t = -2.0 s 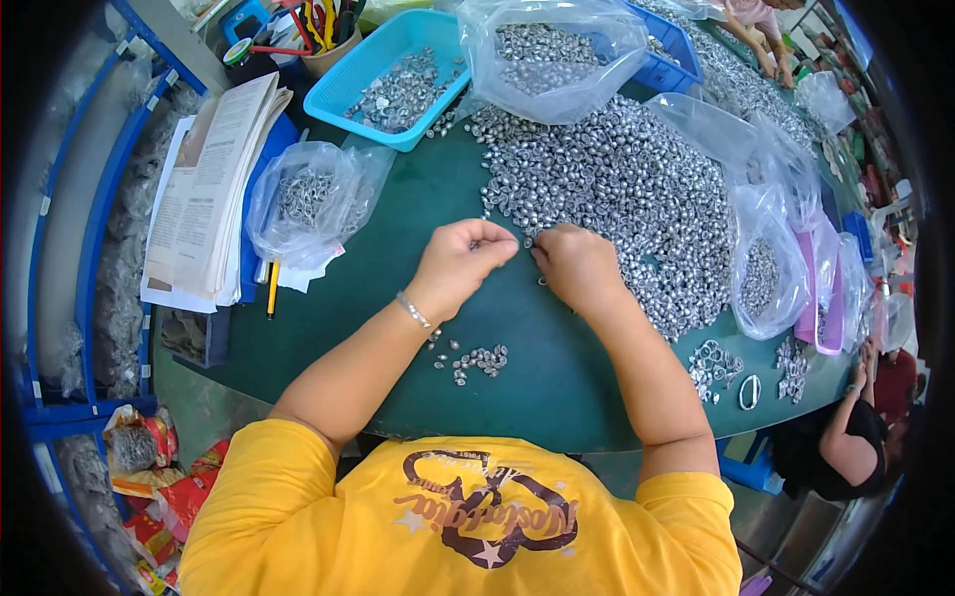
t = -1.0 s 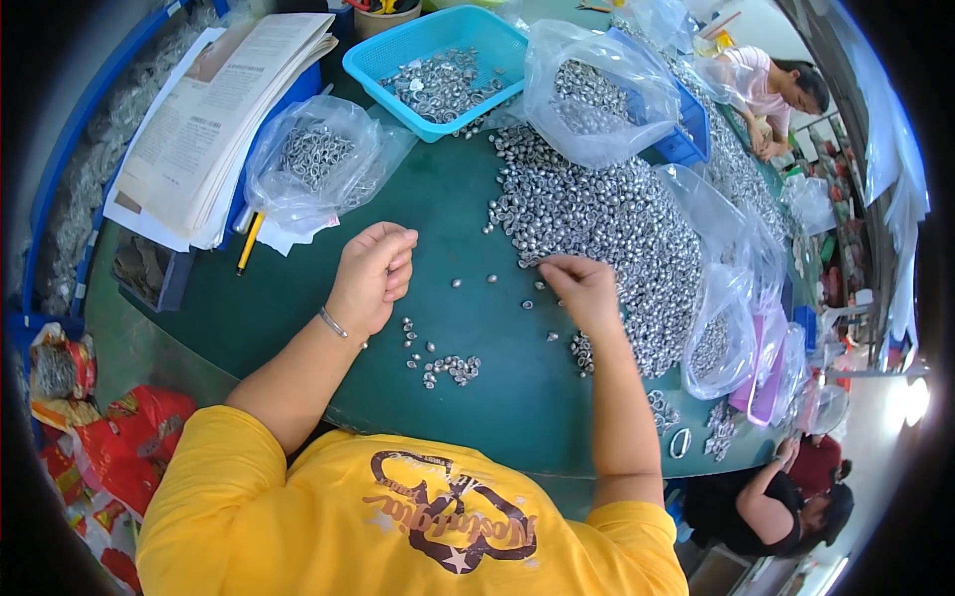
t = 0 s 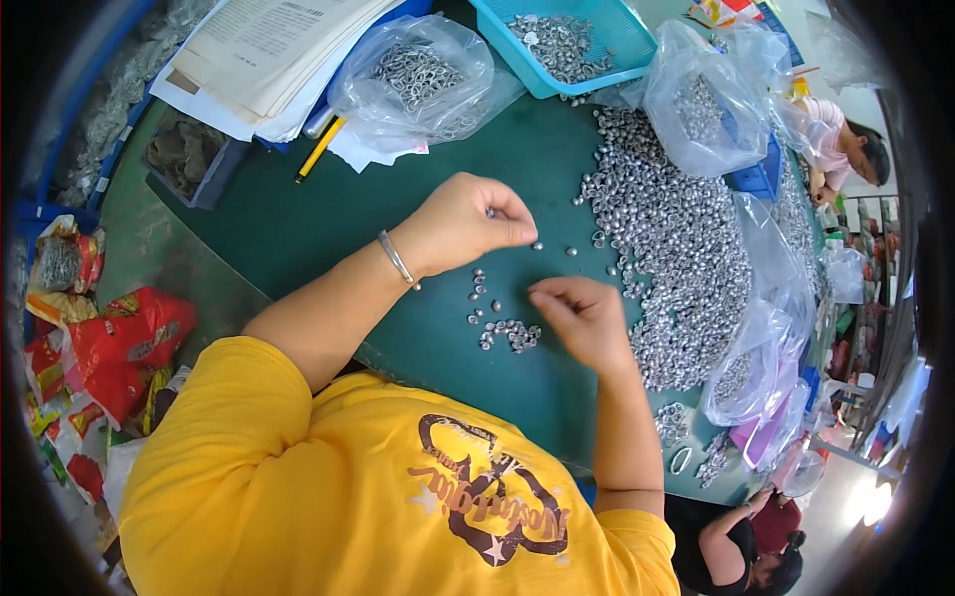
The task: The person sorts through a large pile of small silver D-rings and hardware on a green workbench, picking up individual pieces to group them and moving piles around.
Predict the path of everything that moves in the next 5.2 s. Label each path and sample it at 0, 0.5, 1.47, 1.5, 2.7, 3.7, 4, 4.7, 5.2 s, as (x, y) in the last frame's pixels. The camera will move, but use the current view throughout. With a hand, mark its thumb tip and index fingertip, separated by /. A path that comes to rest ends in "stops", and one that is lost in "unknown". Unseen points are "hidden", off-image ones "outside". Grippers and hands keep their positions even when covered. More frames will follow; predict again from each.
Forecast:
handful of silver hardware pieces: hidden hidden (414, 265) (419, 257) hidden hidden hidden (467, 325) hidden
left hand: (529, 231)/(529, 231) (474, 267)/(479, 260) (448, 281)/(448, 275) (442, 273)/(443, 268) (447, 231)/(447, 235) (472, 310)/(469, 302) (500, 303)/(498, 308) (499, 300)/(506, 311) (457, 325)/(461, 315)
right hand: (540, 295)/(539, 288) (494, 291)/(494, 283) (539, 280)/(537, 274) (551, 279)/(549, 273) (823, 336)/(820, 335) (537, 329)/(538, 320) (567, 323)/(564, 316) (564, 326)/(551, 326) (543, 340)/(542, 335)

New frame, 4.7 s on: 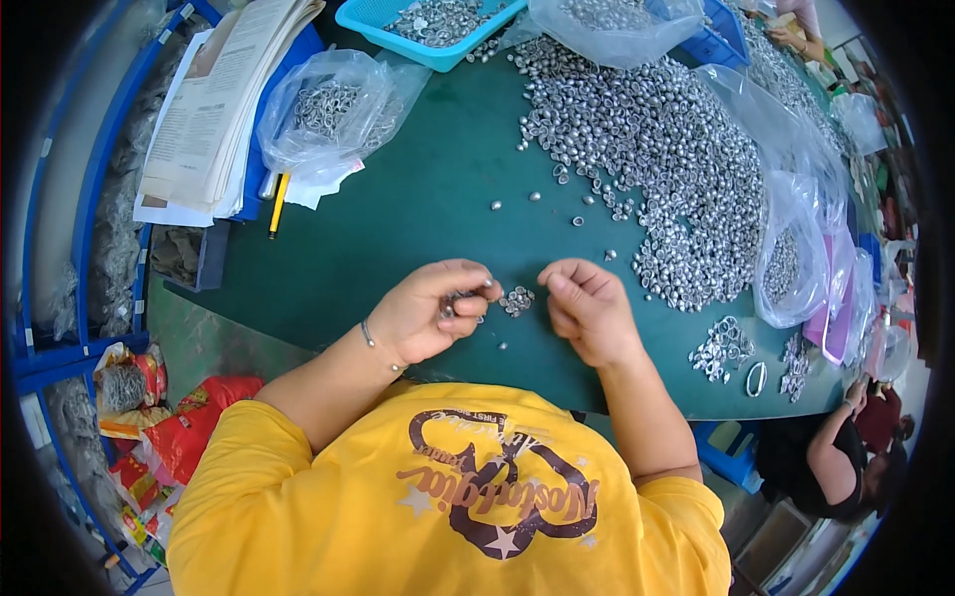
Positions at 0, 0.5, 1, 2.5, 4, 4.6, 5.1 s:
handful of silver hardware pieces: (451, 307) hidden hidden hidden (454, 283) hidden hidden
left hand: (474, 272)/(484, 280) (451, 310)/(452, 299) (485, 287)/(484, 284) (490, 303)/(492, 295) (479, 299)/(486, 292) (495, 307)/(499, 301) (493, 308)/(498, 306)
right hand: (554, 275)/(541, 279) (543, 297)/(541, 292) (530, 294)/(528, 285) (515, 293)/(511, 285) (529, 313)/(526, 303) (530, 317)/(522, 308) (569, 310)/(556, 308)

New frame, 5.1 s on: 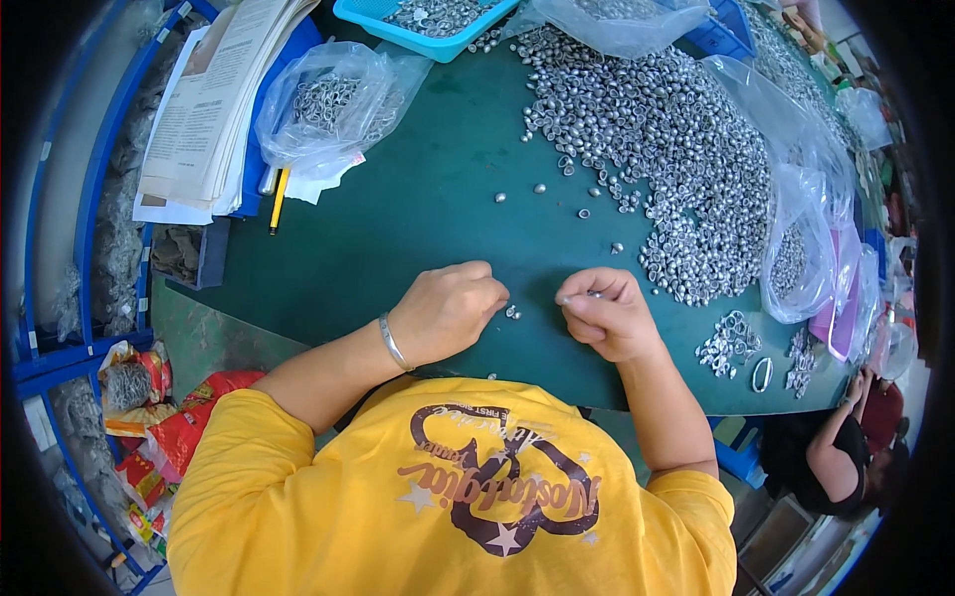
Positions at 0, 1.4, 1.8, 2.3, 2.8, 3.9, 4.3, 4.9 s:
small bunch of silver hardware pieces: (513, 311) (556, 301) (565, 300) (575, 298) hidden hidden hidden hidden
left hand: (498, 303)/(503, 300) (477, 300)/(478, 295) (472, 315)/(477, 305) (495, 324)/(491, 316) (594, 298)/(594, 289) (455, 266)/(465, 256) (483, 300)/(492, 260) (504, 247)/(515, 241)
right hand: (575, 304)/(562, 303) (518, 315)/(513, 309) (505, 318)/(501, 307) (569, 264)/(561, 277) (579, 243)/(552, 230) (510, 380)/(502, 372) (806, 252)/(810, 248) (545, 198)/(541, 185)

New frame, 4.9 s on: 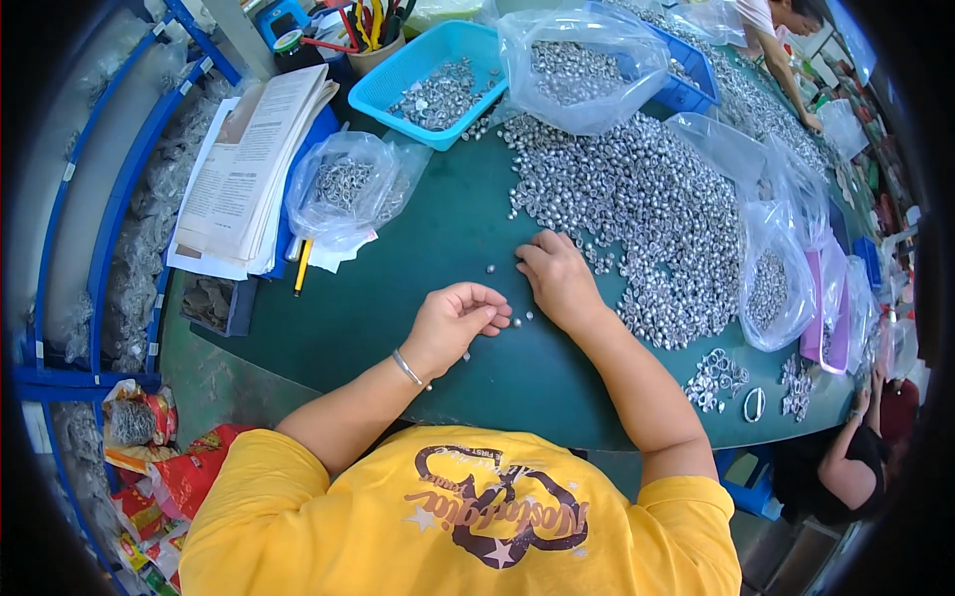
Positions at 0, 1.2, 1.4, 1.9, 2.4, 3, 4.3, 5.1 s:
small silver domed cap: hidden (536, 317) (534, 322) (563, 314) hidden hidden hidden hidden
few silver domed caps: hidden hidden hidden (521, 327) hidden hidden (564, 294) (546, 296)
left hand: (494, 309)/(503, 304) (526, 322)/(530, 315) (522, 326)/(527, 320) (512, 326)/(522, 317) (475, 299)/(481, 291) (550, 285)/(556, 271) (554, 288)/(561, 287) (574, 306)/(575, 303)
right hand: (528, 266)/(524, 254) (539, 326)/(562, 279) (539, 329)/(560, 289) (567, 311)/(566, 298) (521, 381)/(521, 370) (596, 307)/(598, 296) (588, 330)/(590, 320) (595, 331)/(596, 315)

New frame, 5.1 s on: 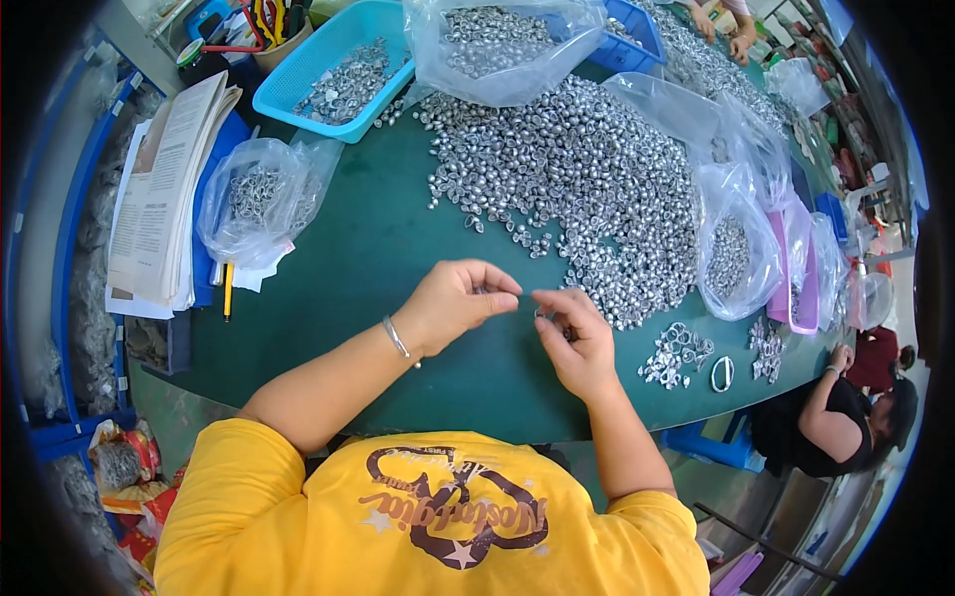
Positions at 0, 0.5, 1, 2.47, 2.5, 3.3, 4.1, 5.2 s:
few silver domed caps: (480, 289) (505, 311) (483, 321) (427, 299) (434, 302) (573, 30) hidden hidden
small silver domed cap: (539, 311) (528, 318) (516, 318) hidden hidden hidden hidden hidden
left hand: (512, 298)/(514, 293) (493, 313)/(504, 303) (480, 308)/(493, 303) (424, 257)/(456, 273) (415, 251)/(457, 266) (379, 281)/(390, 269) (463, 313)/(460, 309) (571, 377)/(578, 374)
right hand: (539, 321)/(538, 304) (545, 313)/(542, 305) (525, 324)/(526, 318) (621, 228)/(610, 245) (632, 203)/(622, 223) (583, 1)/outside (585, 301)/(619, 266) (602, 268)/(627, 241)

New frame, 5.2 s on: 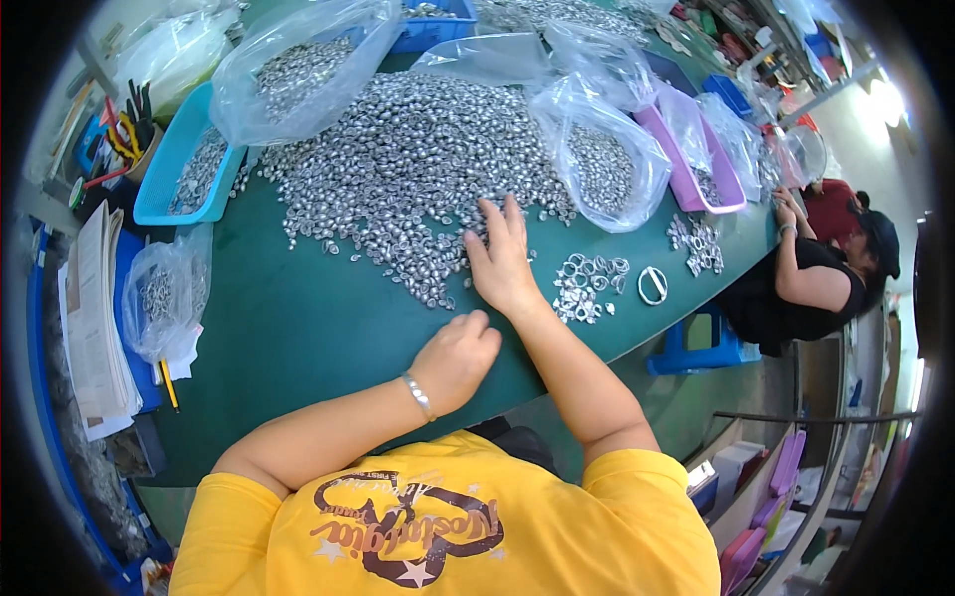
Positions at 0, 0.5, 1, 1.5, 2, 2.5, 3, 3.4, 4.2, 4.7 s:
large pile of small silver hardware pieces: (415, 171) (416, 164) (404, 150) (414, 152) (431, 161) (407, 152) (392, 181) (378, 207) (366, 221) (369, 234)
left hand: (481, 351)/(485, 346) (533, 273)/(544, 247) (437, 276)/(448, 242) (403, 167)/(400, 126) (454, 105)/(442, 87) (458, 139)/(446, 118) (392, 211)/(394, 187) (333, 285)/(336, 250) (366, 249)/(355, 201) (351, 358)/(345, 310)
right hand: (471, 237)/(485, 201) (532, 314)/(548, 283) (551, 262)/(552, 236) (514, 178)/(547, 151) (524, 119)/(528, 105) (454, 164)/(478, 120) (393, 239)/(410, 182) (352, 308)/(354, 249) (378, 239)/(371, 191) (367, 413)/(359, 338)

